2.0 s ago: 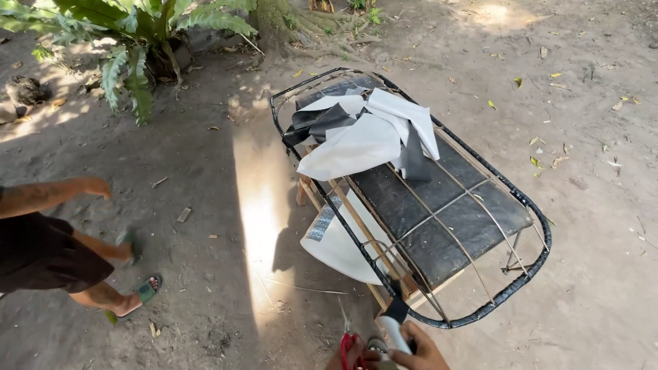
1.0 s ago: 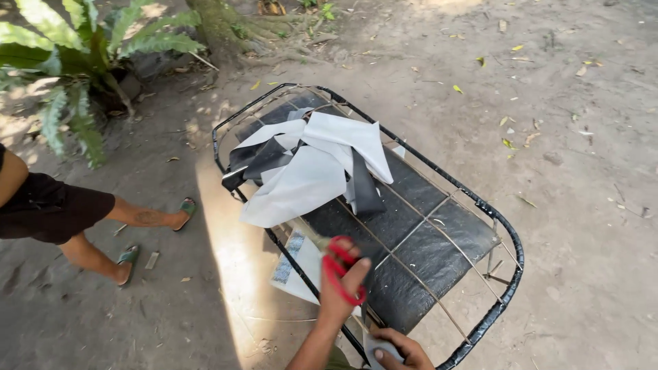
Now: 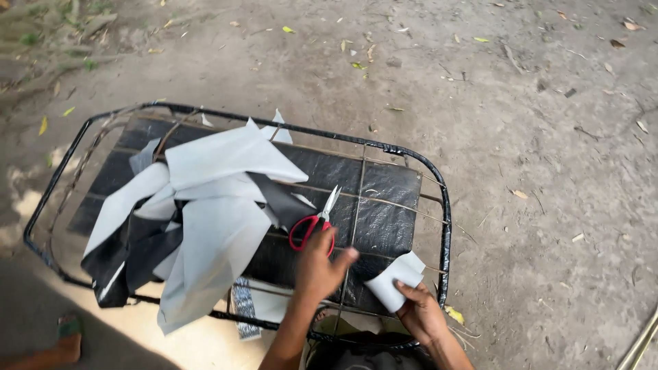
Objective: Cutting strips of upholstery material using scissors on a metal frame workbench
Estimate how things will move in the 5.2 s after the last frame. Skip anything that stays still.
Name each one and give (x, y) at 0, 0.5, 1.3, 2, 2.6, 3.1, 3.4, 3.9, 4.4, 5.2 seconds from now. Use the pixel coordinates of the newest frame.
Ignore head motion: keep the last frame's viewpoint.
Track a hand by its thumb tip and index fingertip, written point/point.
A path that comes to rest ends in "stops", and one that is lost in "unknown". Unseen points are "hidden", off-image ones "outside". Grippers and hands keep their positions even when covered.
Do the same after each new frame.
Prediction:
red-handled scissors: (317, 224) (319, 229) (319, 229) (319, 229) (322, 222) (382, 302) (388, 306) (384, 306) (387, 308) (396, 319)
tapered gray and black vinyl strip: (396, 280) (460, 263) (398, 228) (367, 243) (395, 199) (378, 203) (368, 231) (364, 238) (366, 236) (365, 245)
left hand: (354, 251)/(335, 228) (437, 314)/(416, 334) (391, 337)/(388, 360) (391, 296)/(392, 292) (318, 243)/(310, 233) (403, 323)/(387, 295) (406, 329)/(390, 299) (393, 324)/(386, 312) (398, 320)/(392, 310) (409, 331)/(404, 322)
right hand: (397, 283)/(397, 272) (487, 193)/(473, 197) (391, 112)/(392, 110) (408, 291)/(398, 262) (414, 207)/(411, 183) (389, 234)/(384, 183) (381, 272)/(369, 223) (380, 279)/(361, 231) (379, 270)/(362, 237) (382, 275)/(367, 242)

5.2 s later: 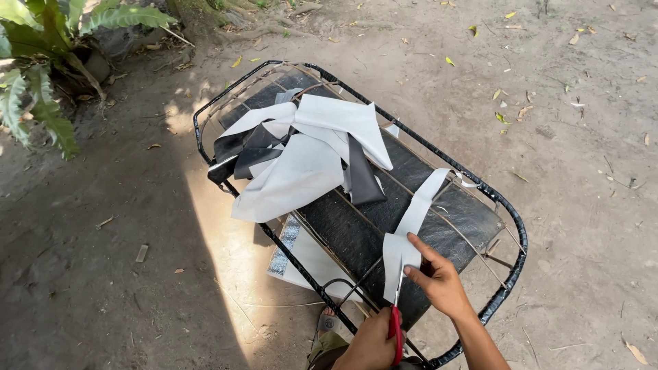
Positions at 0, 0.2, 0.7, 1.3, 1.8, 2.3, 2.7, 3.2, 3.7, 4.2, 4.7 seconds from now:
tapered gray and black vinyl strip: (406, 236) (402, 242) (399, 239) (399, 240) (400, 233) (405, 237) (405, 240) (401, 241) (405, 240) (397, 245) (398, 249)
left hand: (402, 332)/(402, 325) (397, 327)/(395, 316) (399, 326)/(397, 328) (388, 332)/(388, 326) (392, 328)/(389, 317) (390, 334)/(388, 330) (393, 332)/(392, 325) (391, 332)/(388, 328) (394, 334)/(393, 329) (392, 333)/(385, 316) (396, 332)/(392, 327)
right hand: (406, 270)/(410, 235) (401, 279)/(408, 236) (403, 273)/(401, 244) (397, 279)/(397, 245) (397, 292)/(397, 241) (402, 286)/(402, 242) (401, 276)/(400, 246) (399, 281)/(399, 248) (399, 293)/(402, 246) (399, 278)/(398, 247) (399, 270)/(401, 244)

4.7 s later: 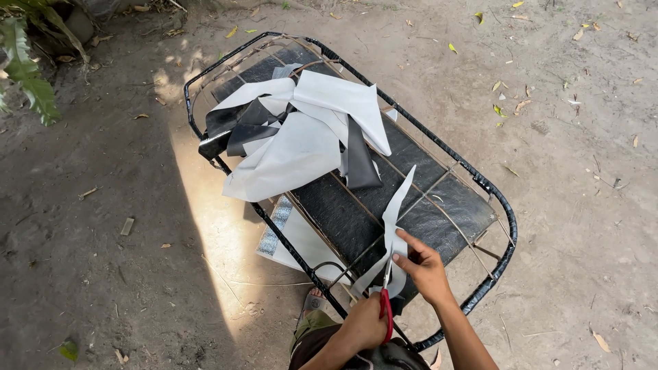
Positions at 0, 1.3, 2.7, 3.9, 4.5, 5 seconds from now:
red-handled scissors: (386, 300) (387, 299) outside outside outside (453, 233)
tapered gray and black vinyl strip: (394, 236) (394, 255) (417, 329) outside outside (421, 243)
left hand: (386, 316)/(382, 312) (385, 313)/(384, 310) outside outside outside (465, 242)/(457, 239)
right hand: (394, 257)/(396, 231) (392, 272)/(381, 244) (441, 347)/(432, 351) outside outside outside

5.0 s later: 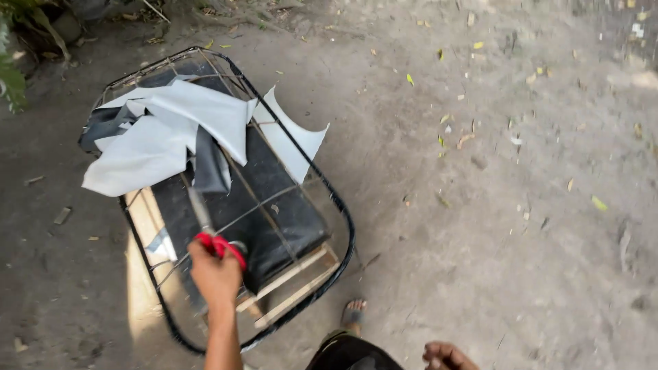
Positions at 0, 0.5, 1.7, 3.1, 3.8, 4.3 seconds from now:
red-handled scissors: (213, 238) (265, 208) (255, 129) (274, 130) (184, 133) (184, 96)
tapered gray and black vinyl strip: (236, 252) (240, 214) (248, 237) stops
wide rectangular gray vinyl strip: hidden hidden hidden (134, 52) (241, 59) (238, 58)
large light gray vinyl offcut: (136, 156) (136, 156) (136, 156) (136, 156) (154, 147) (148, 128)
left hand: (225, 249)/(218, 245) (279, 198)/(269, 214) (260, 113)/(245, 133) (261, 127)/(265, 136) (194, 115)/(172, 142) (194, 86)/(173, 102)

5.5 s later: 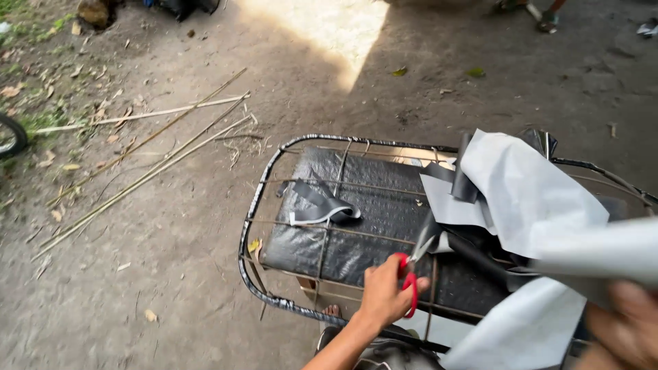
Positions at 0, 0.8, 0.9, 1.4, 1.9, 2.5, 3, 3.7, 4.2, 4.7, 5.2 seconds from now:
red-handled scissors: (411, 269) (314, 210) (317, 225) (315, 278) (310, 287) (320, 255) (319, 249) (368, 269) (368, 268) (370, 274) (369, 281)
wide rectangular gray vinyl strip: (596, 257) (345, 212) (353, 230) (375, 224) (373, 234) (343, 214) (350, 224) (378, 204) (376, 209) (373, 214) (372, 222)
left hand: (427, 279)/(408, 272) (342, 218)/(331, 203) (344, 235)/(341, 219) (340, 285)/(330, 280) (331, 305)/(322, 294) (345, 253)/(337, 241) (348, 264)/(340, 239) (365, 291)/(365, 275) (366, 292)/(367, 273) (367, 287)/(367, 275) (365, 291)/(363, 287)
right hand: (613, 283)/(616, 289) (391, 204)/(377, 195) (389, 194)/(362, 200) (414, 148)/(412, 142) (409, 144)/(409, 138) (351, 251)/(363, 223) (359, 242)/(358, 223) (382, 227)/(387, 188) (380, 238)/(387, 195) (377, 247)/(384, 199) (375, 245)/(381, 206)

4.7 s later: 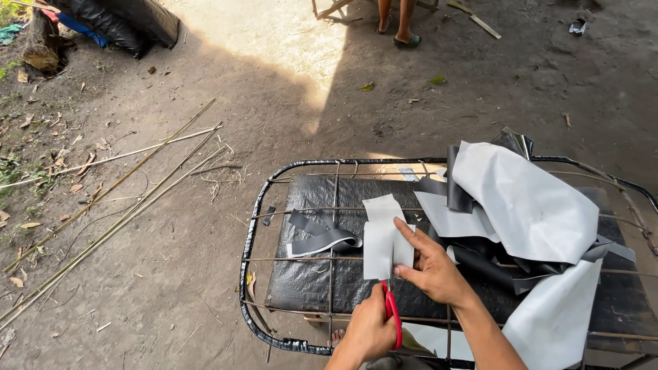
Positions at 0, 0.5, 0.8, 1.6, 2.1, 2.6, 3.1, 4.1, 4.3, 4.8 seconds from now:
wide rectangular gray vinyl strip: (387, 238) (387, 247) (383, 247) (381, 251) (378, 248) (376, 249) (377, 259) (378, 276) stops
left hand: (391, 314)/(388, 301) (389, 319)/(385, 313) (389, 321)/(385, 305) (386, 329)/(382, 325) (387, 329)/(386, 321) (385, 326)/(384, 320) (389, 324)/(389, 323) (389, 325)/(388, 324) (392, 322)/(386, 316) (391, 327)/(389, 325)
right hand: (397, 272)/(395, 222) (394, 270)/(393, 229) (391, 280)/(391, 232) (390, 285)/(388, 239) (389, 288)/(386, 243) (386, 283)/(384, 243) (389, 269)/(386, 244) (387, 281)/(389, 244) (384, 288)/(384, 245) (385, 286)/(385, 244)

